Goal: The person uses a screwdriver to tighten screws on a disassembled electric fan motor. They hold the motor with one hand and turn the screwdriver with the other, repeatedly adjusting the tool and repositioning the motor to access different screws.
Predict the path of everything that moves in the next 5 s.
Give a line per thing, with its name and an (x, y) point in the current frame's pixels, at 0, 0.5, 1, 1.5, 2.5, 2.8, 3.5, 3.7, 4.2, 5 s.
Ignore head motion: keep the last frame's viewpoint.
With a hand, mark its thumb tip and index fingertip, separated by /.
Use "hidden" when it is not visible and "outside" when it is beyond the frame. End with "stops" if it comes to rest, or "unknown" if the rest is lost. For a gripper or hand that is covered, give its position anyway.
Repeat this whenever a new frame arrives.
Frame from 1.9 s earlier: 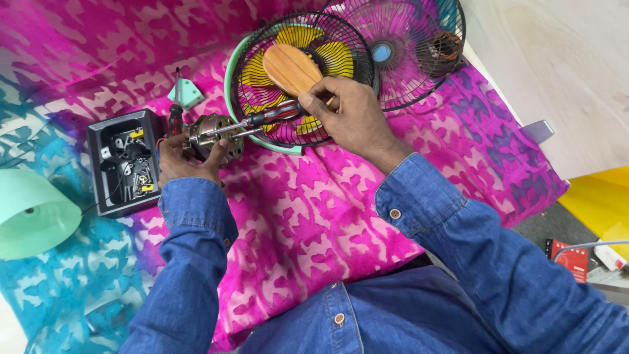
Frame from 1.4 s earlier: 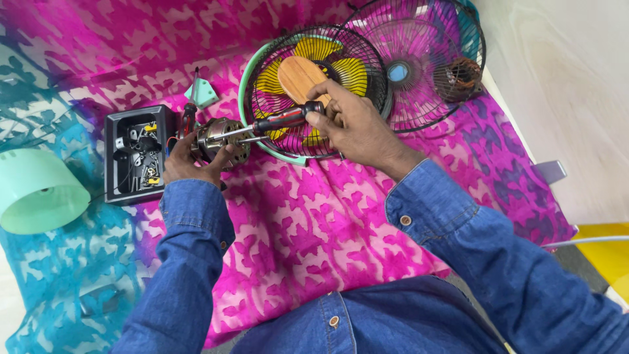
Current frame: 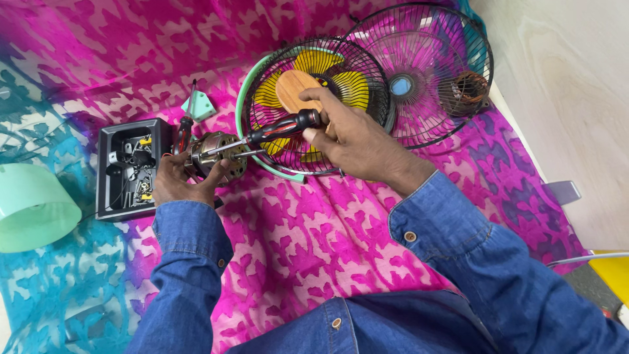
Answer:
large screwdriver with red and black handle: (261, 136) (259, 135) (261, 135) (281, 201) (229, 220) (232, 222) (294, 200) (280, 161) (264, 154) (250, 144)
right hand: (303, 133)/(301, 98) (293, 112)/(301, 104) (299, 124)/(306, 107) (269, 129)/(283, 136) (247, 301)/(213, 263) (235, 299)/(221, 260) (319, 209)/(305, 194) (299, 174)/(292, 158) (280, 162)/(275, 145) (269, 152)/(271, 129)

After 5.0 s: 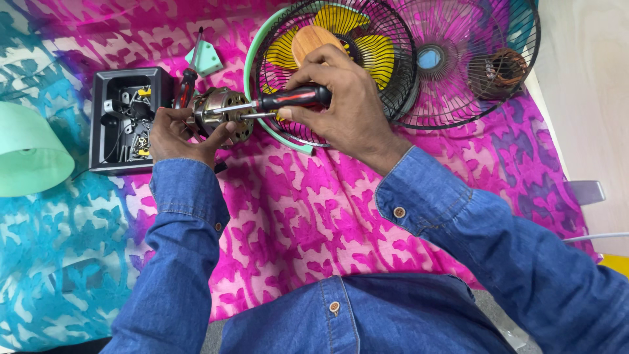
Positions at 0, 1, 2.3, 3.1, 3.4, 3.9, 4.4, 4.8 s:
large screwdriver with red and black handle: (270, 102) (305, 120) (306, 125) (310, 126) (309, 126) (307, 121) stops
metal fan motor with shaft and wires: (224, 116) (247, 126) (246, 141) stops
left hand: (232, 125)/(192, 116) (254, 142)/(216, 135) (258, 147)/(219, 137) (261, 149)/(221, 141) (258, 148)/(218, 138) (261, 149)/(217, 133) stops
right hand: (287, 114)/(293, 89) (339, 101)/(344, 96) (364, 107)/(357, 95) (361, 105)/(353, 99) (362, 115)/(360, 108) (361, 120)/(353, 101) (359, 104)/(358, 89) (367, 113)/(361, 93)

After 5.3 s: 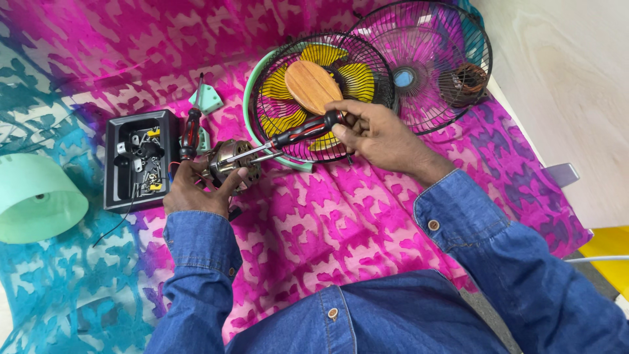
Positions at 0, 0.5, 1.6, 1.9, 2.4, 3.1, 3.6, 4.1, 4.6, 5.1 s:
right hand: (333, 130)/(324, 111) (330, 116)/(326, 112) (329, 111)/(336, 116) (323, 101)/(326, 101) (327, 113)/(323, 101) (326, 118)/(326, 110) (320, 117)/(321, 109) (325, 104)/(324, 107) (330, 126)/(325, 113) (323, 122)/(322, 109)

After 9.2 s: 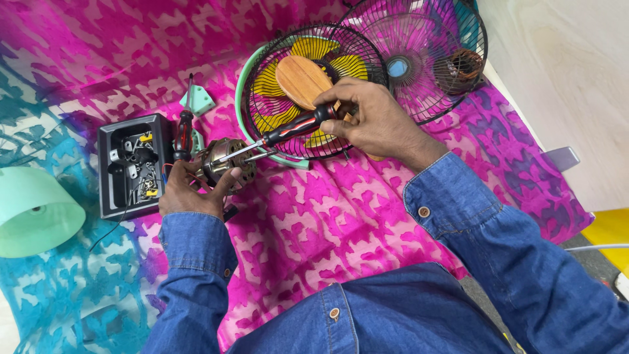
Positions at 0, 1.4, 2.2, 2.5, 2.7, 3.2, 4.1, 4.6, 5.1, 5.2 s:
large screwdriver with red and black handle: (273, 138) (271, 151) (281, 163) (292, 136) (278, 122) (221, 105) (216, 88) (217, 92) (235, 84) (234, 88)
metal fan motor with shaft and wires: (228, 164) (227, 169) (227, 170) (225, 168) (218, 165) (216, 160) (221, 156) (223, 156) (226, 151) (226, 150)
left hand: (243, 173)/(200, 176) (240, 178)/(202, 179) (240, 179)/(197, 172) (246, 176)/(193, 166) (226, 171)/(191, 162) (205, 146)/(204, 141) (201, 176)/(172, 176) (204, 169)/(172, 185) (207, 157)/(197, 158) (202, 154)/(196, 151)
right hand: (322, 128)/(315, 103) (292, 145)/(296, 130) (312, 146)/(315, 171) (331, 146)/(322, 155) (312, 143)/(303, 149) (230, 168)/(239, 144) (228, 126)/(240, 121) (228, 132)/(245, 124) (233, 124)/(251, 117) (233, 130)/(251, 123)

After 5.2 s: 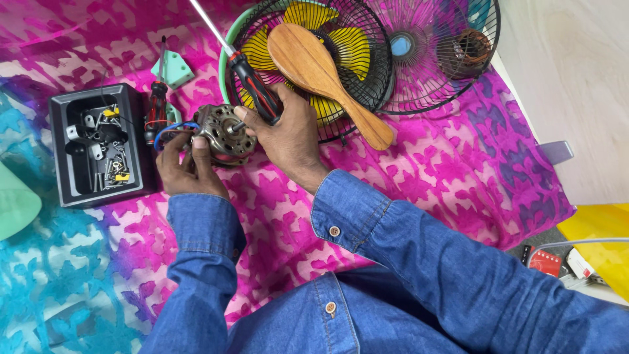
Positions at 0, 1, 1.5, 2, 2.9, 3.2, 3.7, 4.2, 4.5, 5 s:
large screwdriver with red and black handle: (238, 62) (252, 85) (240, 91) (229, 100) (204, 73) (171, 61) (190, 65) (212, 63) (208, 67) (208, 70)
metal fan motor with shaft and wires: (225, 133) (206, 117) (203, 119) (199, 121) (200, 118) (198, 119) (204, 134) stops
left hand: (198, 136)/(189, 132) (179, 128)/(161, 125) (193, 127)/(190, 145) (182, 131)/(193, 151) (202, 132)/(190, 153) (206, 131)/(193, 150) (202, 138)/(165, 147) (95, 168)/(92, 157) (98, 176)/(98, 167) (105, 170)/(99, 167)
right hand: (237, 112)/(255, 103) (260, 117)/(280, 128) (252, 126)/(269, 139) (245, 138)/(264, 137) (218, 110)/(250, 107) (199, 110)/(216, 98) (213, 110)/(221, 92) (227, 110)/(247, 106) (225, 113)/(244, 107) (227, 116)/(245, 109)

